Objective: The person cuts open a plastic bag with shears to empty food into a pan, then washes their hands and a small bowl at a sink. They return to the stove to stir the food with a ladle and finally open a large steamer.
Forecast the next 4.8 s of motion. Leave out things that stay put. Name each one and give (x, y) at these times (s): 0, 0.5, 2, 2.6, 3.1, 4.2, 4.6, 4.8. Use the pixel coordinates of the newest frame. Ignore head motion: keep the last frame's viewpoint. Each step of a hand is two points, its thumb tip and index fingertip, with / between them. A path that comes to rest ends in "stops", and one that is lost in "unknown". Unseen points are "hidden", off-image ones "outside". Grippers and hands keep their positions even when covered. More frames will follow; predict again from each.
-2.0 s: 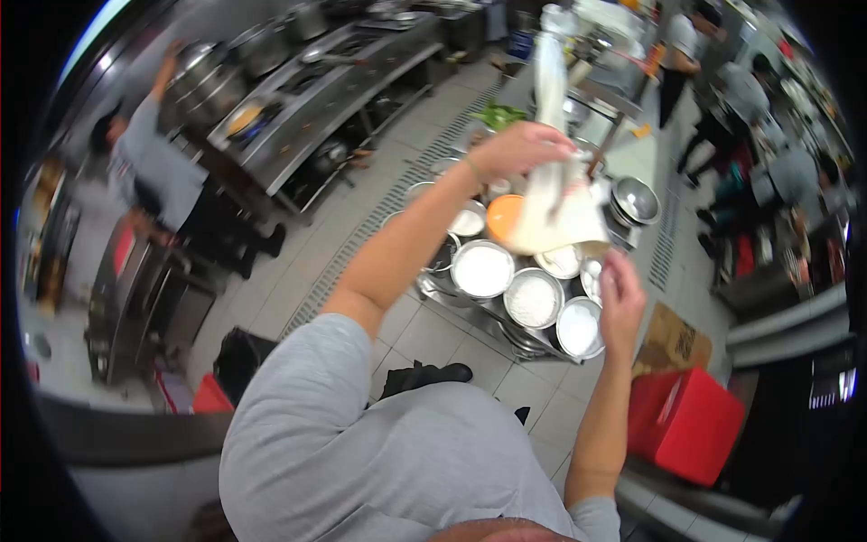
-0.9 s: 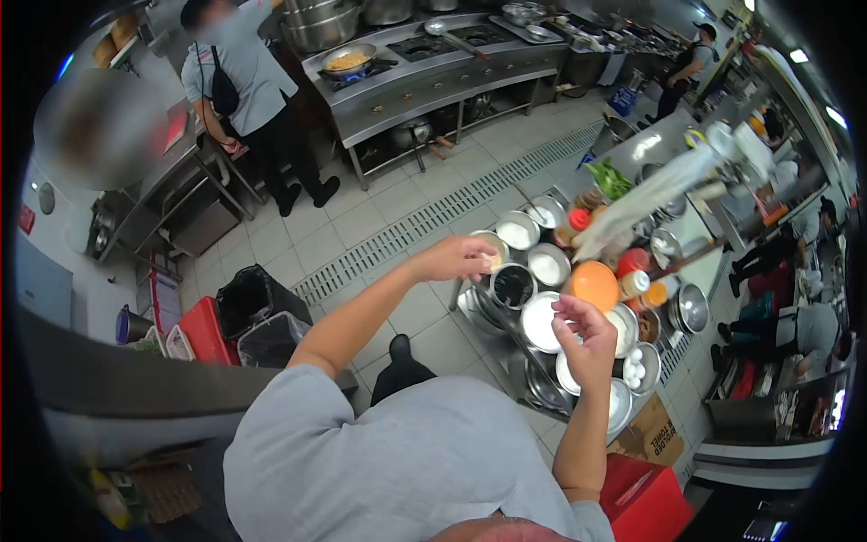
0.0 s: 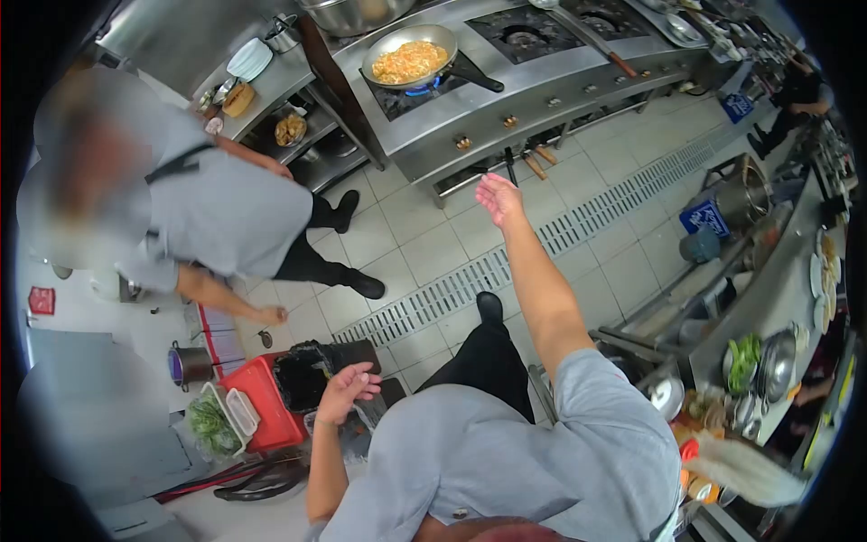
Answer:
yellow long-neck lighter: hidden hidden hidden (839, 280) (526, 77) (596, 111) (632, 133) (634, 136)
left hand: (365, 377)/(371, 368) (379, 316)/(384, 314) (445, 170)/(448, 181) (460, 148)/(456, 160) (466, 136)/(466, 147) stops
right hand: (484, 178)/(488, 175) (463, 139)/(464, 143) unknown

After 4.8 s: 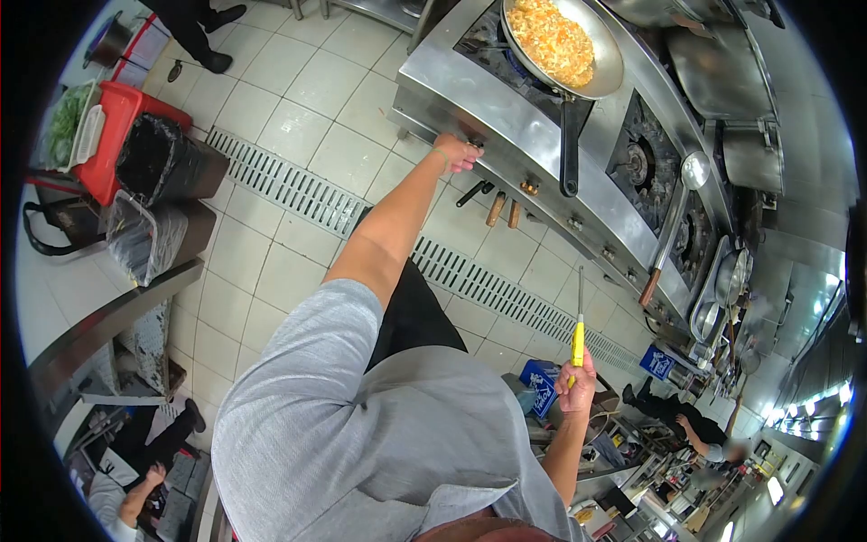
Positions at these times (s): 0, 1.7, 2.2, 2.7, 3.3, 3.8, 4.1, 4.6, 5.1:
yellow long-neck lighter: (577, 341) hidden hidden outside hidden hidden hidden hidden hidden
left hand: (484, 152)/(474, 154) (494, 343)/(492, 318) (441, 419)/(446, 416) (366, 527)/(381, 517) outside (65, 416)/(84, 415) unknown
right hand: (570, 367)/(577, 341) outside (470, 483)/(492, 477) outside outside (198, 434)/(214, 429) (210, 351)/(223, 341) unknown

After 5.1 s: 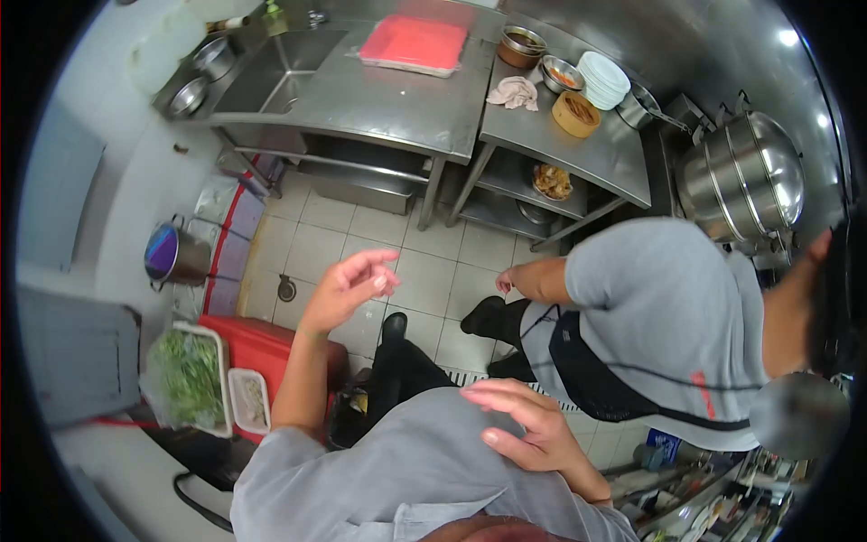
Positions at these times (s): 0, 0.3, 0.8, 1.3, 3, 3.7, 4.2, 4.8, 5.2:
pale pink cloth: (513, 93) (513, 93) (513, 93) (513, 93) (398, 95) (523, 140) (570, 110) (652, 59) (707, 67)
left hand: (381, 279)/(393, 257) (363, 211)/(375, 197) (422, 135)/(431, 127) (413, 58)/(419, 58) (399, 56)/(407, 60) (561, 87)/(571, 105) (615, 66)/(620, 85) (686, 34)/(688, 48) (738, 55)/(737, 64)
right hand: (487, 437)/(478, 400) (454, 285)/(455, 256) (531, 158)/(532, 154) (508, 101)/(513, 102) (458, 97)/(462, 97) (503, 288)/(498, 296) (611, 286)/(605, 287) (783, 220)/(778, 220) (817, 246)/(813, 247)

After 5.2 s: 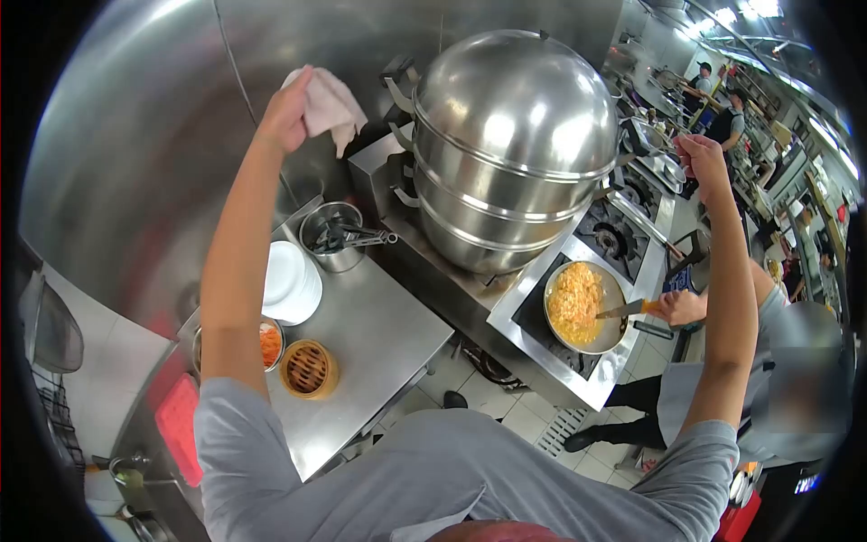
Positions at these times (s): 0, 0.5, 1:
pale pink cloth: (327, 106) (381, 88) (379, 70)
left hand: (310, 69)/(326, 76) (380, 46)/(392, 58) (378, 31)/(389, 40)
right hand: (680, 138)/(675, 145) (641, 132)/(641, 138) (645, 123)/(643, 127)

